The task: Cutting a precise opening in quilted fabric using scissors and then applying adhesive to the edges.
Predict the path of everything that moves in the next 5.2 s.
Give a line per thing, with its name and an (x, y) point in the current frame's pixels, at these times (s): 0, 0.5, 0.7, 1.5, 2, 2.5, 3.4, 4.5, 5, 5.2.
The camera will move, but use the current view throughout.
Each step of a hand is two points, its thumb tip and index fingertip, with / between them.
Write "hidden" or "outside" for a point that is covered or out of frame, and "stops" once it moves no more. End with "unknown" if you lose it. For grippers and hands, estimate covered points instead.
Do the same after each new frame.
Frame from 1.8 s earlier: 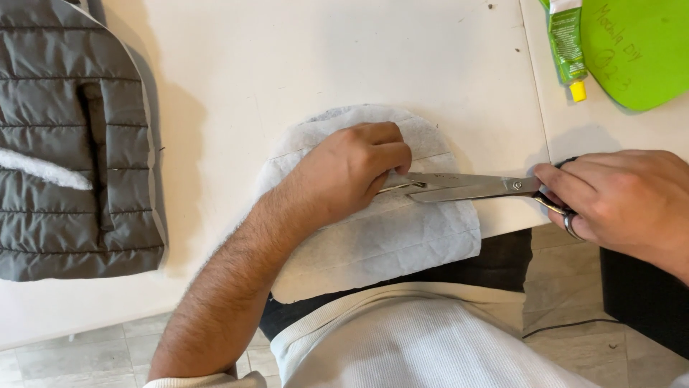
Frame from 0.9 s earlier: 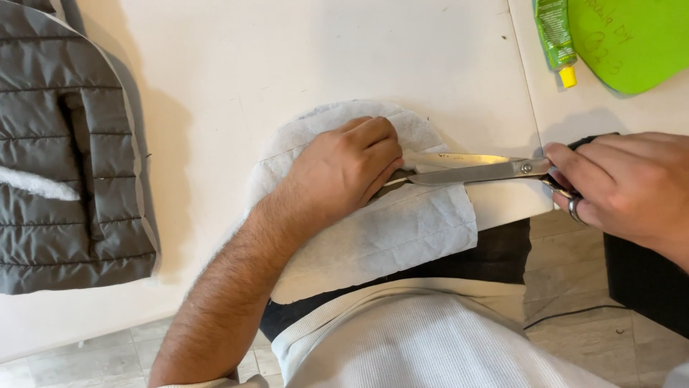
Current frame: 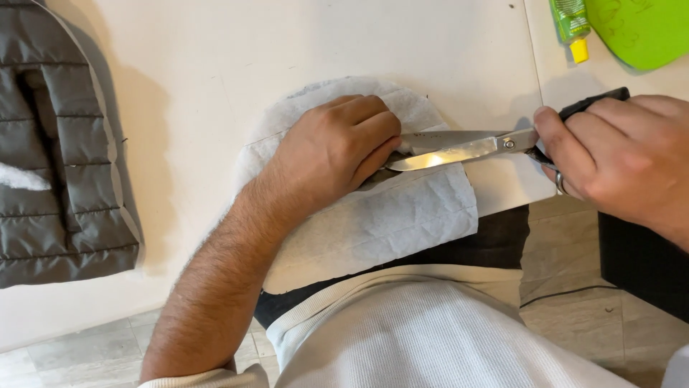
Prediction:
metal scissors with black handles: (508, 143) (509, 144) (494, 138) (484, 135) (481, 134) (486, 129) (481, 135) (436, 131) (443, 132) (445, 131)
white quilted fabric panel with slit: (363, 194) (363, 195) (362, 194) (354, 193) (349, 196) (355, 192) (356, 188) (341, 183) (342, 183) (329, 187)
thin wispy white batting strip: hidden hidden hidden hidden (376, 160) (379, 150) (373, 154) (359, 150) (359, 136) (341, 139)
left hand: (400, 133)/(386, 139) (399, 135)/(385, 141) (400, 137)/(387, 138) (388, 131)/(387, 128) (323, 151)/(330, 154) (359, 160)/(333, 161) (347, 162)/(324, 161) (320, 144)/(307, 156) (328, 153)/(313, 160) (298, 153)/(299, 156)
right hand: (533, 149)/(548, 113) (537, 152)/(552, 114) (517, 149)/(533, 107) (504, 142)/(518, 105) (499, 142)/(512, 102) (505, 130)/(512, 98) (498, 144)/(515, 101) (452, 139)/(468, 93) (458, 125)/(473, 100) (460, 122)/(477, 99)

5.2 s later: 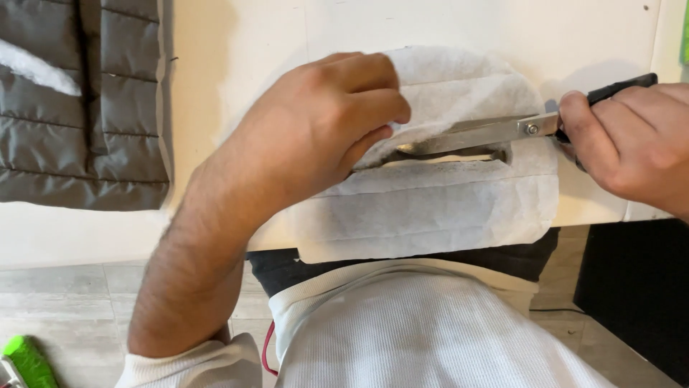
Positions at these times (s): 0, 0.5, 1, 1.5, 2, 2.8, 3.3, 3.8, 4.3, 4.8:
metal scissors with black handles: (530, 128) (529, 130) (541, 126) (518, 131) (506, 126) (530, 121) (501, 120) (507, 120) (505, 129) (503, 136)
white quilted fabric panel with slit: (425, 162) (417, 165) (418, 164) (411, 163) (406, 158) (410, 158) (412, 160) (411, 160) (417, 160) (417, 159)
thin wispy white batting strip: (458, 110) (453, 114) (436, 101) (445, 118) (444, 112) (401, 94) (398, 99) (403, 105) (415, 98) (393, 100)
left hand: (402, 115)/(396, 119) (333, 132)/(348, 141) (355, 144)/(335, 151) (361, 130)/(347, 132) (360, 129)/(341, 129) (368, 127)/(345, 128) (366, 124)/(346, 126) (360, 126)/(352, 133) (348, 141)/(337, 145) (354, 154)/(341, 150)
right hand: (555, 122)/(578, 101) (561, 118)/(575, 101) (561, 121)/(580, 102) (550, 129)/(559, 99) (533, 129)/(550, 91) (571, 90)/(602, 154) (540, 106)/(549, 97) (534, 121)/(559, 76) (531, 130)/(555, 89) (527, 141)/(545, 98)

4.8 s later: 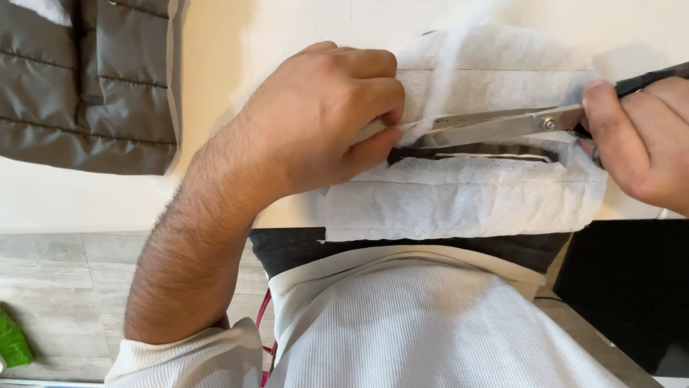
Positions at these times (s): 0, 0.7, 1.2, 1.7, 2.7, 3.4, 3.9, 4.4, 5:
metal scissors with black handles: (547, 123) (545, 126) (549, 126) (574, 128) (556, 140) (563, 138) (551, 138) (549, 137) (567, 132)
thin wispy white batting strip: (445, 70) (437, 71) (443, 74) (439, 71) (464, 75) (454, 63) (452, 71) (449, 68) (441, 71)
left hand: (390, 130)/(376, 124) (380, 126)/(362, 130) (383, 116)/(365, 131) (384, 114)/(369, 120) (396, 123)/(385, 136) (388, 118)/(405, 115) (393, 108)/(396, 121) (394, 141)/(379, 130) (400, 106)/(368, 126)
right hand: (575, 130)/(602, 82) (572, 128)/(599, 85) (582, 127)/(607, 84) (629, 90)/(630, 144) (592, 141)/(610, 108) (607, 128)/(621, 112) (583, 130)/(597, 114) (582, 129)/(596, 117) (598, 156)/(616, 130)

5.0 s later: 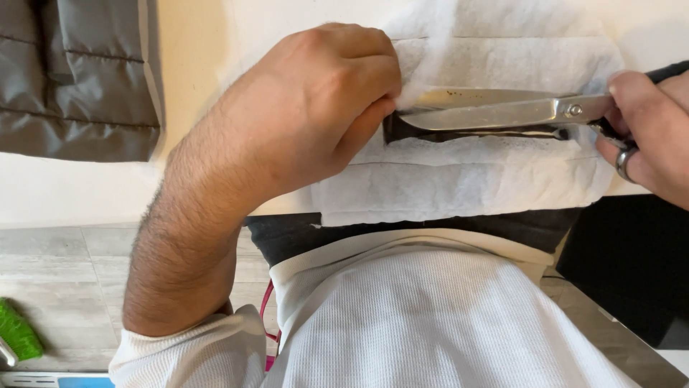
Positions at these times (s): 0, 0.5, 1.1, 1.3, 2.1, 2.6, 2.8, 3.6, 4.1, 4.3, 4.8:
metal scissors with black handles: (571, 109) (553, 95) (520, 88) (513, 117) (612, 142) outside outside (665, 175) (547, 217) (544, 215) (581, 200)
white quilted fabric panel with slit: (465, 116) (466, 123) (467, 120) (469, 119) (467, 135) (468, 127) (455, 116) (417, 92) (394, 98) (391, 97) (382, 94)
thin wispy white batting strip: (435, 45) (431, 53) (438, 42) (442, 31) outside outside stops
left hand: (391, 86)/(358, 109) (383, 89)/(367, 105) (377, 86)/(376, 101) (382, 86)/(369, 97) outside (461, 199)/(494, 38) (450, 139)/outside (507, 153)/(489, 152) (496, 41)/(508, 85) (509, 32)/(513, 76) (502, 22)/(517, 40)
right hand: (603, 132)/(622, 105) (596, 110)/(601, 71) (557, 92)/(563, 62) (549, 116)/(561, 74) (634, 147)/(647, 139) (682, 154)/outside (684, 143)/outside (639, 197)/(664, 162) (550, 258)/(545, 253) (548, 259)/(545, 253) (589, 239)/(592, 217)

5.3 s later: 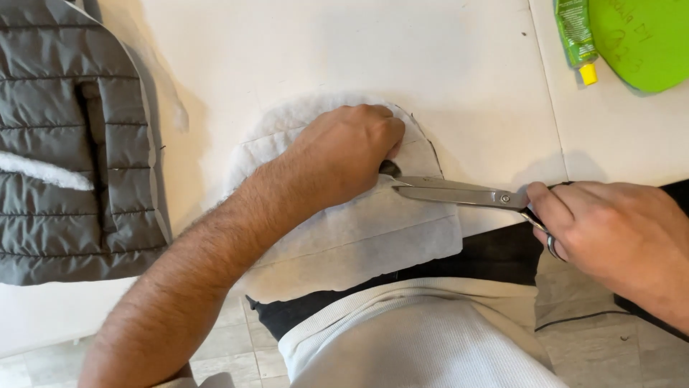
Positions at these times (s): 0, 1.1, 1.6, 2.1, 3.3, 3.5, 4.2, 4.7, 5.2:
metal scissors with black handles: (503, 199) (500, 201) (511, 167) (498, 163) (487, 138) (524, 149) (562, 192) (546, 188) (545, 184)
left hand: (368, 154)/(374, 161) (370, 146)/(370, 158) (391, 135)/(378, 144) (389, 133)/(376, 143) (389, 131)/(375, 142) (383, 129)/(375, 138) (219, 98)/(190, 116) (269, 210)/(259, 190) (290, 255)/(296, 250)
right hand: (538, 222)/(538, 191) (536, 221)/(534, 193) (546, 178)/(548, 160) (529, 171)/(542, 151) (519, 139)/(535, 115) (553, 156)/(567, 130) (569, 203)/(577, 184) (558, 192)/(559, 175) (555, 199)/(562, 188)

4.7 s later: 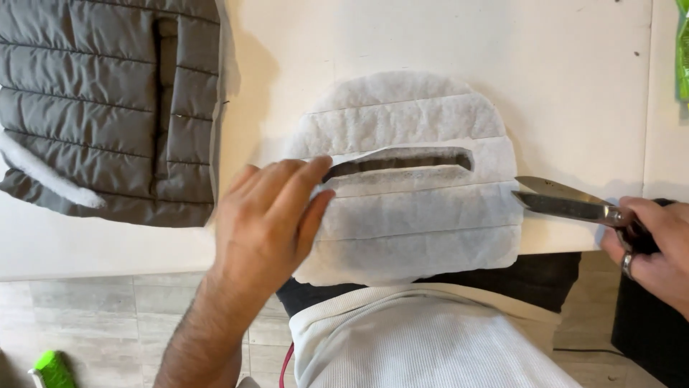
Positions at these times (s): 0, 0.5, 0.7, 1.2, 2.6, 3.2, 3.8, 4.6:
metal scissors with black handles: (611, 216) (609, 211) (613, 210) (622, 223) (589, 76) (549, 49) stops
white quilted fabric panel with slit: (404, 183) (401, 185) (399, 186) (414, 200) (420, 202) (397, 192) stops
green glue tube: (684, 54) (684, 54) (684, 54) (684, 54) (684, 54) outside (550, 369) (443, 374)
yellow glue cap: outside outside outside outside hidden (670, 111) (463, 308) (375, 312)
left hand: (328, 180)/(323, 157) (344, 230)/(348, 227) (337, 246)/(350, 230) (354, 231)/(365, 225) (439, 198)/(455, 185) (437, 224)/(411, 167) (463, 314)/(468, 292) (357, 301)/(372, 310)
right hand: (611, 222)/(618, 205) (605, 228)/(616, 218) (608, 227)/(614, 218) (616, 224)/(627, 213) (577, 145)/(603, 80) (656, 67)/outside (545, 347)/(528, 316) (421, 348)/(401, 302)

